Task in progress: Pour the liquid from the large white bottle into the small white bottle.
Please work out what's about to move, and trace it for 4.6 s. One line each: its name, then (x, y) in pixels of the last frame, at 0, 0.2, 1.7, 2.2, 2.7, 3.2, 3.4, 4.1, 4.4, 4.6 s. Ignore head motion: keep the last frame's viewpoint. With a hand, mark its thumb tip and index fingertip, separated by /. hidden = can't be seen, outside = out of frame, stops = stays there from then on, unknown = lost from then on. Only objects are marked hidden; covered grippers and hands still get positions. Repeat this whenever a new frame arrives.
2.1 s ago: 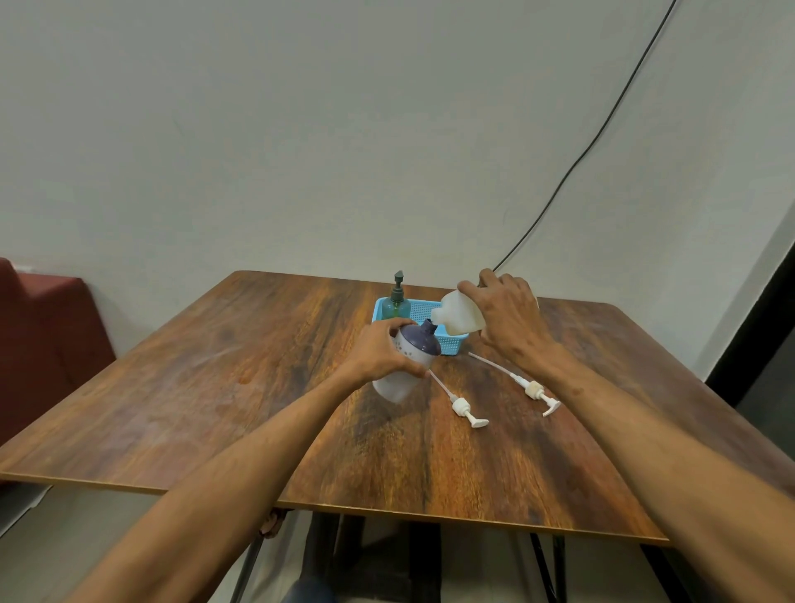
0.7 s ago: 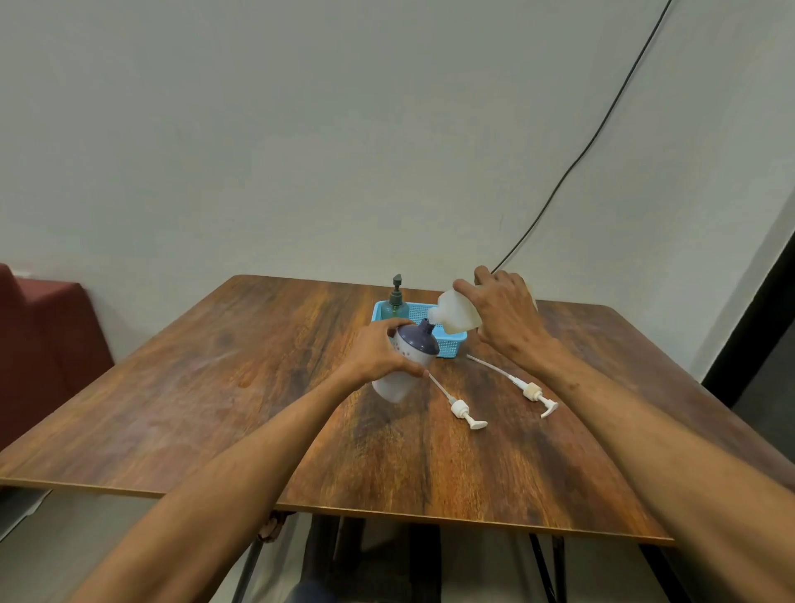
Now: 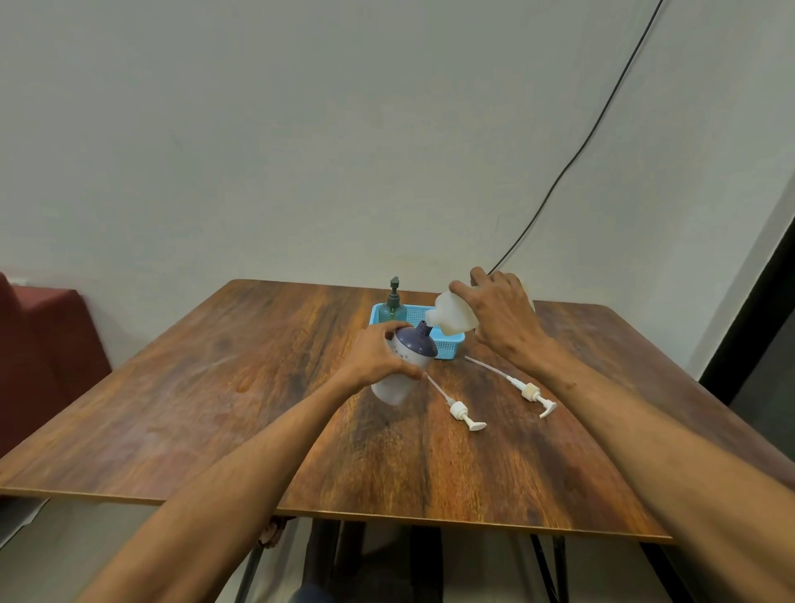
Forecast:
right hand: (467, 335)/(457, 292) (469, 336)/(455, 293) (478, 330)/(457, 290) (480, 327)/(457, 287) stops

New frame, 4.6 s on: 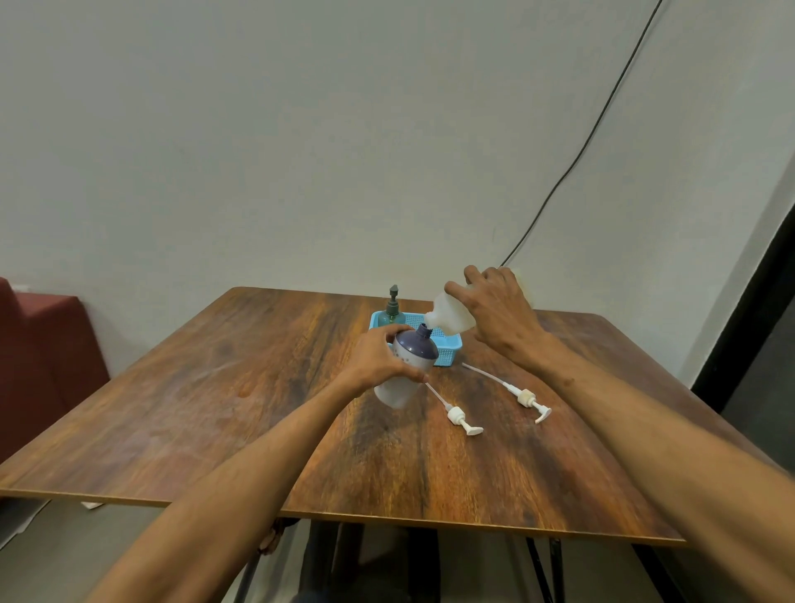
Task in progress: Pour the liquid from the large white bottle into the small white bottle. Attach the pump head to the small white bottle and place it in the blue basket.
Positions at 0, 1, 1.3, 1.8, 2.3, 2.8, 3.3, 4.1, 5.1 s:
large white bottle: (465, 308) (462, 309) (462, 310) (463, 322) (472, 329) (484, 350) (495, 368) (497, 371) (469, 372)
small white bottle with purple top: (406, 366) (406, 366) (406, 366) (405, 365) (407, 360) (404, 361) (400, 371) (399, 386) (399, 387)
white pump head: (456, 415) (456, 415) (456, 415) (456, 415) (456, 415) (456, 415) (456, 415) (456, 415) (454, 385)
left hand: (426, 372)/(410, 331) (426, 372)/(410, 332) (425, 371)/(409, 332) (428, 370)/(408, 333) (429, 367)/(407, 328) (428, 366)/(404, 329) (421, 376)/(397, 339) (417, 398)/(394, 354) (417, 399)/(397, 356)
right hand: (475, 328)/(453, 292) (469, 328)/(450, 292) (471, 335)/(453, 294) (459, 343)/(459, 298) (450, 357)/(467, 315) (458, 356)/(486, 329) (469, 378)/(501, 355) (471, 389)/(514, 366) (452, 388)/(458, 383)

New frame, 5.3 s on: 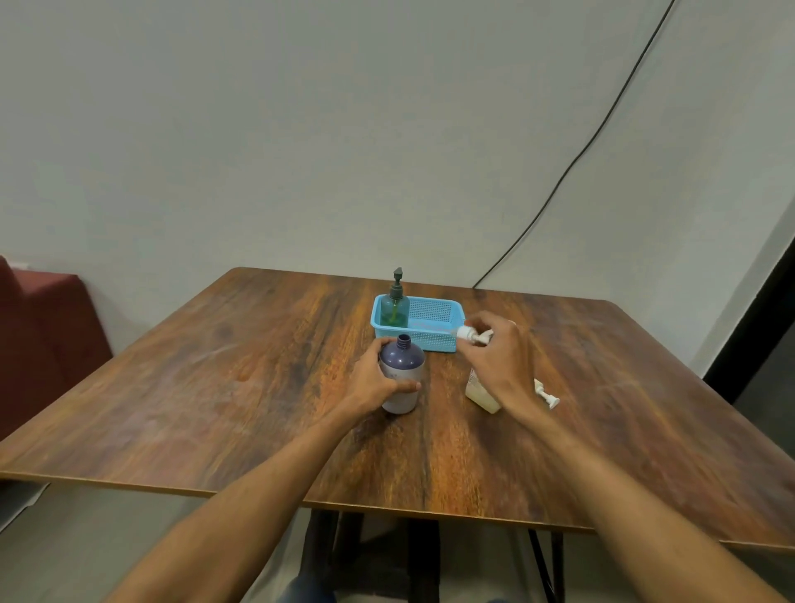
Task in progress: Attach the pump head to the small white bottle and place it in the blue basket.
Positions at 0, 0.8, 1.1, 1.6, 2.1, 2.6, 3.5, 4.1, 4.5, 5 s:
white pump head: (467, 333) (437, 288) (419, 303) (407, 329) (405, 334) stops
right hand: (463, 337)/(466, 331) (435, 298)/(429, 279) (418, 319)/(414, 296) (409, 346)/(408, 327) (396, 352)/(406, 331) (394, 350)/(405, 329) (397, 346)/(398, 328) (394, 348)/(404, 332) (400, 343)/(403, 328) (397, 345)/(397, 328)

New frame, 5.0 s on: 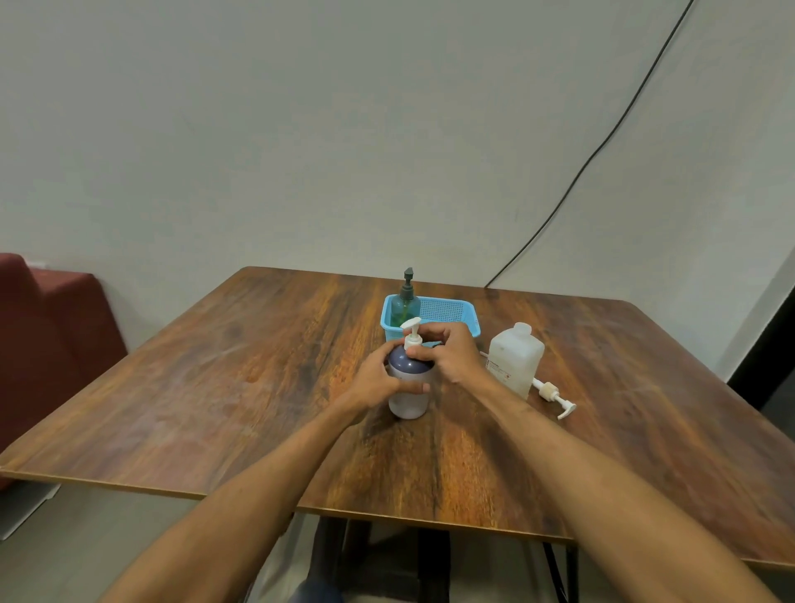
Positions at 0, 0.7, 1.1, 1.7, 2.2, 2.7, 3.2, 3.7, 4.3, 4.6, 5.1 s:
small white bottle with purple top: (410, 382) (413, 380) (413, 381) (414, 380) (416, 381) (415, 379) (415, 379) (421, 343) (449, 285) (453, 302) (454, 315)
white pump head: (412, 337) (417, 335) (418, 335) (419, 334) (419, 335) (419, 333) (458, 287) stops
left hand: (430, 387)/(413, 344) (427, 381)/(423, 343) (433, 381)/(420, 343) (433, 380)/(417, 339) (433, 381)/(420, 349) (434, 381)/(421, 348) (420, 393)/(407, 349) (423, 352)/(415, 309) (452, 291)/(444, 264) (456, 305)/(449, 282) (455, 323)/(449, 298)
right hand: (407, 348)/(407, 330) (412, 343)/(408, 331) (410, 342)/(412, 328) (412, 343)/(413, 328) (413, 341)/(414, 328) (411, 339)/(414, 325) (414, 371)/(429, 340) (420, 341)/(436, 306) (453, 283)/(457, 256) (463, 303)/(462, 277) (465, 321)/(461, 295)

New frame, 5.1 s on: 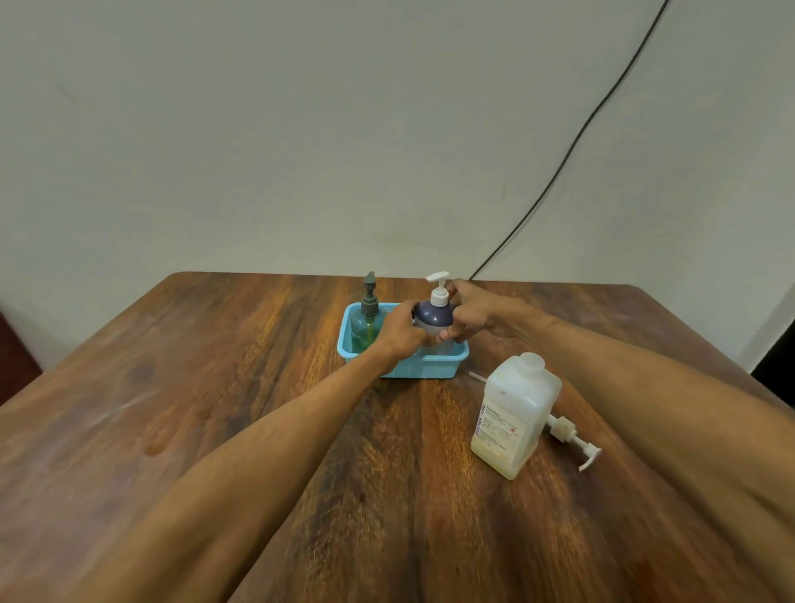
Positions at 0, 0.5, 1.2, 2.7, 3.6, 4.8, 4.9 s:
left hand: (436, 341)/(426, 307) (429, 323)/(418, 303) (387, 315)/(376, 301) (372, 336)/(374, 313) (370, 338)/(375, 310) (391, 328)/(367, 306) (383, 334)/(368, 309)
right hand: (449, 338)/(442, 301) (433, 328)/(440, 301) (424, 319)/(433, 303) (419, 325)/(432, 305) (431, 333)/(429, 305) (408, 317)/(430, 306) (418, 331)/(429, 308)

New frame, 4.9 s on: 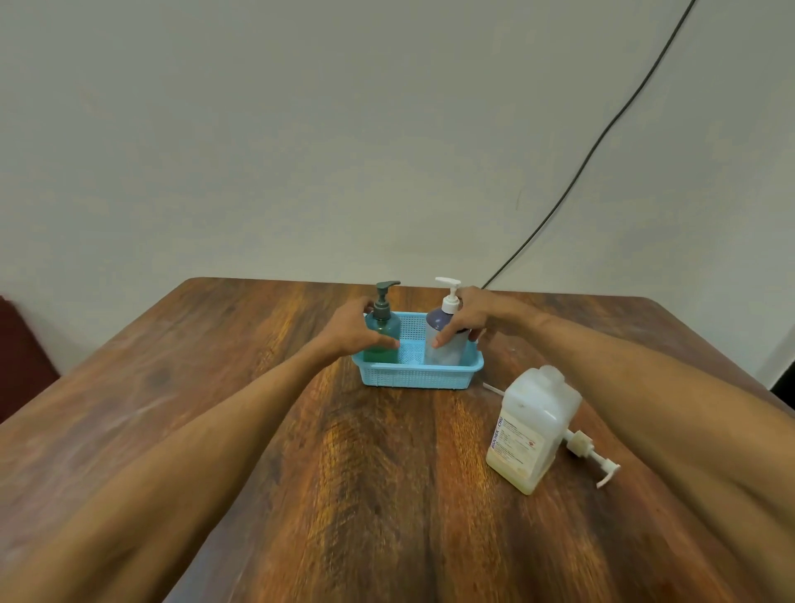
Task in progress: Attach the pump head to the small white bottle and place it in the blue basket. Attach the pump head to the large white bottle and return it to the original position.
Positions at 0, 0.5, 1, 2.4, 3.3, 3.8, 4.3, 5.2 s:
small white bottle with purple top: (445, 338) (451, 340) (452, 340) (404, 278) stops
white pump head with cream collar: (579, 444) (579, 444) (579, 444) (579, 444) (579, 444) (579, 444) (579, 444) (564, 466)
green pump bottle: (381, 333) (382, 332) (382, 333) (350, 270) stops
blue plastic basket: (416, 353) (416, 353) (416, 353) (416, 342) (378, 280) stops
left hand: (397, 343)/(383, 317) (409, 335)/(373, 316) (398, 341)/(379, 321) (352, 342)/(362, 348) (327, 283)/(335, 287) (329, 284)/(337, 288) (321, 298)/(329, 289) (547, 463)/(522, 376)
right hand: (433, 341)/(444, 318) (421, 334)/(452, 321) (429, 346)/(453, 324) (478, 357)/(466, 350) (426, 290)/(423, 283) (421, 289)/(420, 289) (434, 286)/(434, 278) (577, 466)/(574, 439)

